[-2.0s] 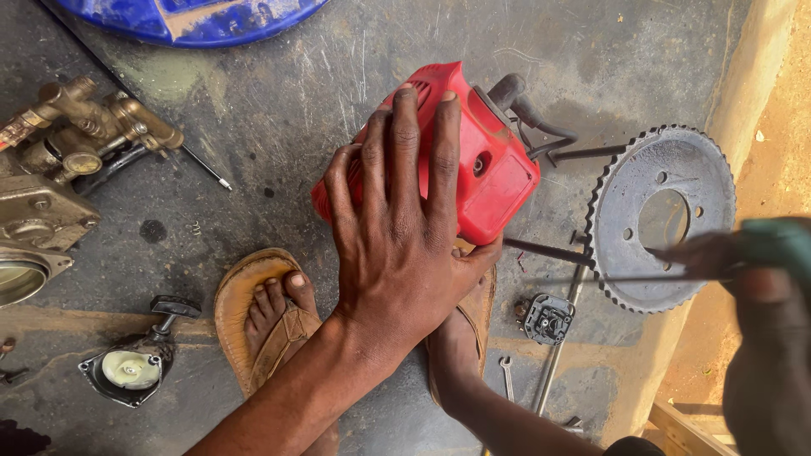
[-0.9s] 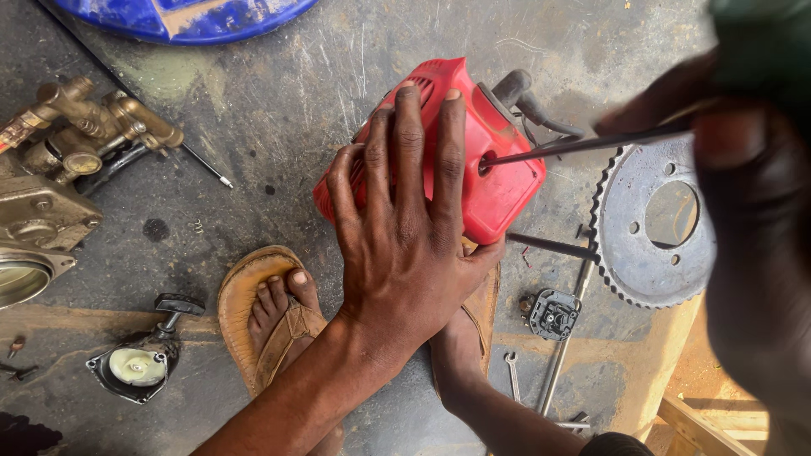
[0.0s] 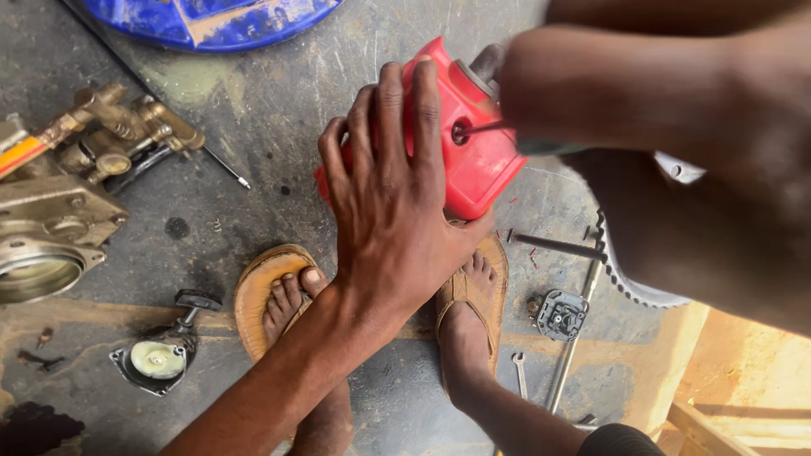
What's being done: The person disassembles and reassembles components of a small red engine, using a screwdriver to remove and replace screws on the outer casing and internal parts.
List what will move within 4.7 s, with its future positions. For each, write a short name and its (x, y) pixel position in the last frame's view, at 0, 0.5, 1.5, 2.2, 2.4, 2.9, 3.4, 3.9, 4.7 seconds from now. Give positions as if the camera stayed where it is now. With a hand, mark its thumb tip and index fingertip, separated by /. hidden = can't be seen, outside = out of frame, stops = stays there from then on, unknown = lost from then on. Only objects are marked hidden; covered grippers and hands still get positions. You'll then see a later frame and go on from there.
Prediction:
small engine with red cover: (431, 133) (451, 153) (439, 139) (433, 127) (435, 128) (480, 150) (491, 161) (500, 160) (489, 158)
green T-handle screwdriver: (522, 134) (505, 44) hidden (502, 80) (496, 56) (706, 205) (771, 147) (618, 172) (700, 234)
left hand: (487, 215)/(409, 67) (493, 202)/(435, 94) (457, 215)/(422, 63) (477, 203)/(402, 47) (481, 204)/(414, 51) (522, 240)/(504, 86) (515, 247)/(511, 104) (503, 221)/(517, 97) (514, 248)/(517, 110)
right hand: (529, 104)/(524, 87) (497, 99)/(494, 54) (527, 81)/(507, 54) (516, 50)/(508, 43) (500, 79)/(497, 53) (627, 123)/(631, 70) (737, 113)/outside (677, 183)/(692, 129) (719, 249)/(726, 242)

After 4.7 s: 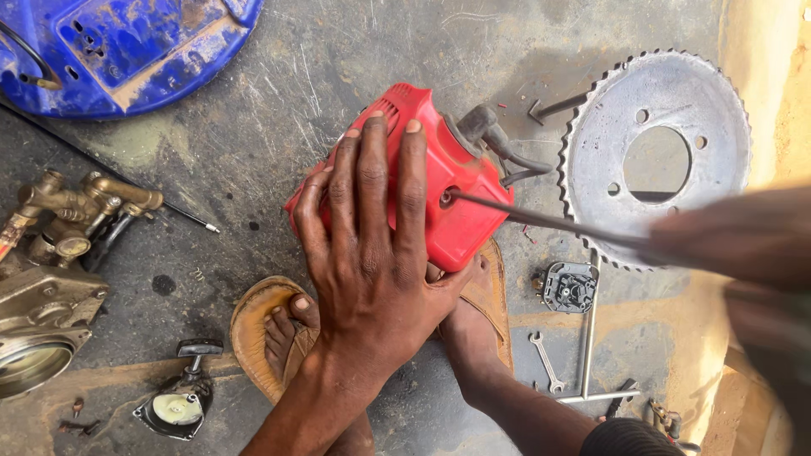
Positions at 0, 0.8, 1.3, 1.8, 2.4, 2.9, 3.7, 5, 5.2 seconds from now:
green T-handle screwdriver: (627, 243) (620, 229) (627, 223) (609, 222) (577, 261) (609, 248) (614, 240) (619, 220) (619, 218)
left hand: (471, 258)/(413, 131) (468, 258)/(400, 127) (471, 256)/(399, 123) (467, 242)/(394, 117) (470, 260)/(403, 125) (477, 251)/(410, 126) stops
right hand: (644, 263)/(662, 248) (636, 231)/(645, 216) (640, 208)/(656, 173) (610, 221)/(571, 206) (601, 264)/(551, 225) (612, 240)/(561, 217) (617, 226)/(567, 213) (621, 204)/(573, 200) (621, 200)/(572, 198)

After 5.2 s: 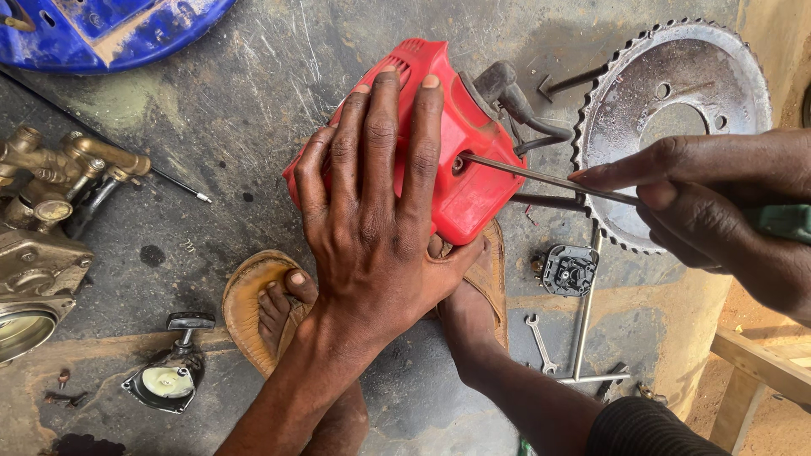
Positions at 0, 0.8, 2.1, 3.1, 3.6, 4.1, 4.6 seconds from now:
small engine with red cover: (421, 144) (417, 144) (412, 139) (352, 90) (335, 84) (328, 82) (326, 86)
green T-handle screwdriver: (644, 203) (645, 194) (629, 237) (424, 301) (420, 296) (376, 329) (376, 329)
left hand: (483, 229)/(428, 91) (477, 235)/(427, 92) (471, 229)/(411, 80) (382, 152)/outside (367, 135)/outside (361, 126)/outside (360, 129)/outside
right hand: (649, 183)/(592, 179) (646, 180)/(597, 184) (660, 240)/(608, 201) (451, 349)/(434, 327) (449, 352)/(432, 319) (393, 186)/(434, 143) (393, 179)/(427, 119)

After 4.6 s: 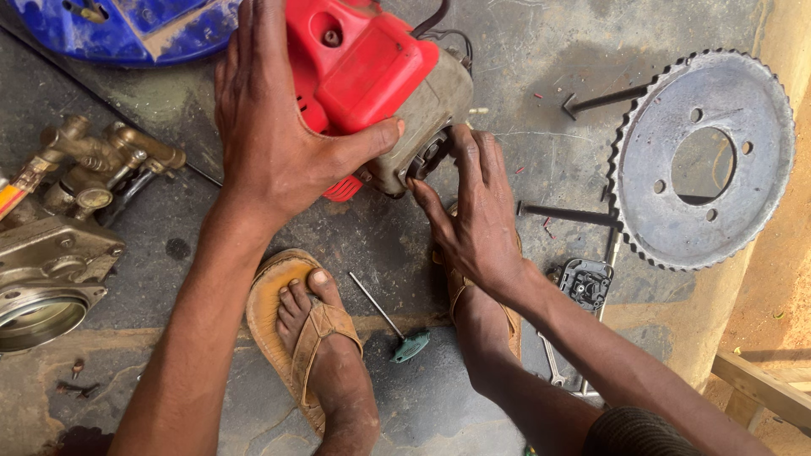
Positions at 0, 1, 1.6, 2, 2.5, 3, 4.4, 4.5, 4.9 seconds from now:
small engine with red cover: (364, 91) (359, 97) (362, 103) (362, 107) (363, 107) (362, 106) (339, 116) stops
left hand: (389, 134)/outside (388, 133)/outside (391, 136)/(297, 15) (394, 132)/(298, 23) (394, 131)/(298, 18) (394, 135)/(298, 20) (327, 166)/(242, 87) (328, 165)/(247, 89) (328, 158)/(244, 92)
right hand: (413, 183)/(449, 128) (415, 189)/(444, 129) (418, 191)/(434, 134) (419, 187)/(426, 142) (445, 189)/(416, 154) (419, 193)/(443, 129) (367, 213)/(437, 64) stops

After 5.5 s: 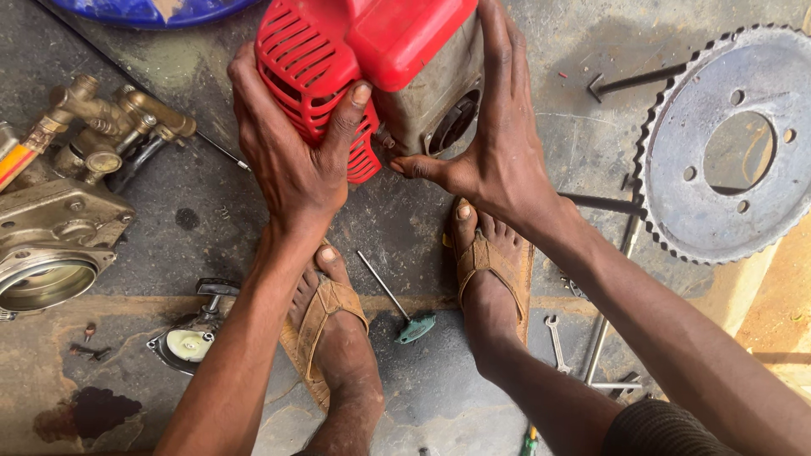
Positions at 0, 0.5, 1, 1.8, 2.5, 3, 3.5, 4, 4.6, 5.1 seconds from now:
small engine with red cover: (375, 70) (376, 61) (386, 52) (391, 50) (396, 45) (398, 40) (400, 41) (403, 44) (404, 46) (397, 54)
left hand: (363, 99)/(270, 50) (358, 86)/(270, 40) (361, 67)/(283, 18) (383, 97)/(265, 2) (377, 58)/outside (386, 120)/outside (378, 137)/(328, 33) (379, 129)/(344, 43) (365, 120)/(338, 40) (383, 138)/(334, 54)
right hand: (397, 178)/(493, 11) (399, 166)/(497, 4) (396, 161)/outside (401, 159)/outside (412, 156)/outside (408, 166)/outside (408, 162)/outside (407, 159)/outside (404, 154)/outside (397, 161)/(529, 2)

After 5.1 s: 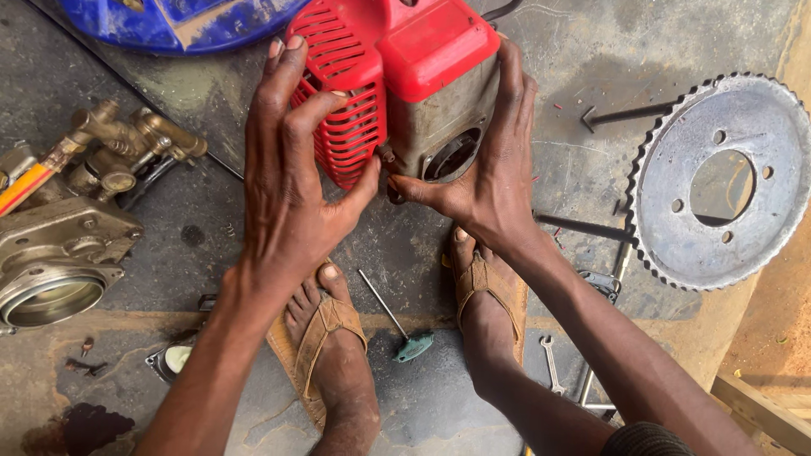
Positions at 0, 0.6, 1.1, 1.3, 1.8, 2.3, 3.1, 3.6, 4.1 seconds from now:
small engine with red cover: (395, 91) (396, 92) (392, 91) (390, 92) (392, 91) (395, 86) (396, 82) (399, 75) (409, 72)
left hand: (381, 166)/(338, 92) (377, 156)/(288, 98) (367, 126)/(279, 56) (374, 119)/(286, 57) (359, 111)/(290, 51) (358, 97)/(294, 48) (367, 91)/(301, 44) (373, 96)/(306, 57) (375, 70)/(320, 30)
right hand: (393, 187)/(516, 50) (394, 182)/(515, 49) (394, 176)/(512, 46) (394, 178)/(512, 47) (394, 176)/(515, 44) (398, 173)/(517, 39) (391, 177)/(520, 41) (395, 172)/(524, 42) (404, 163)/(529, 32)

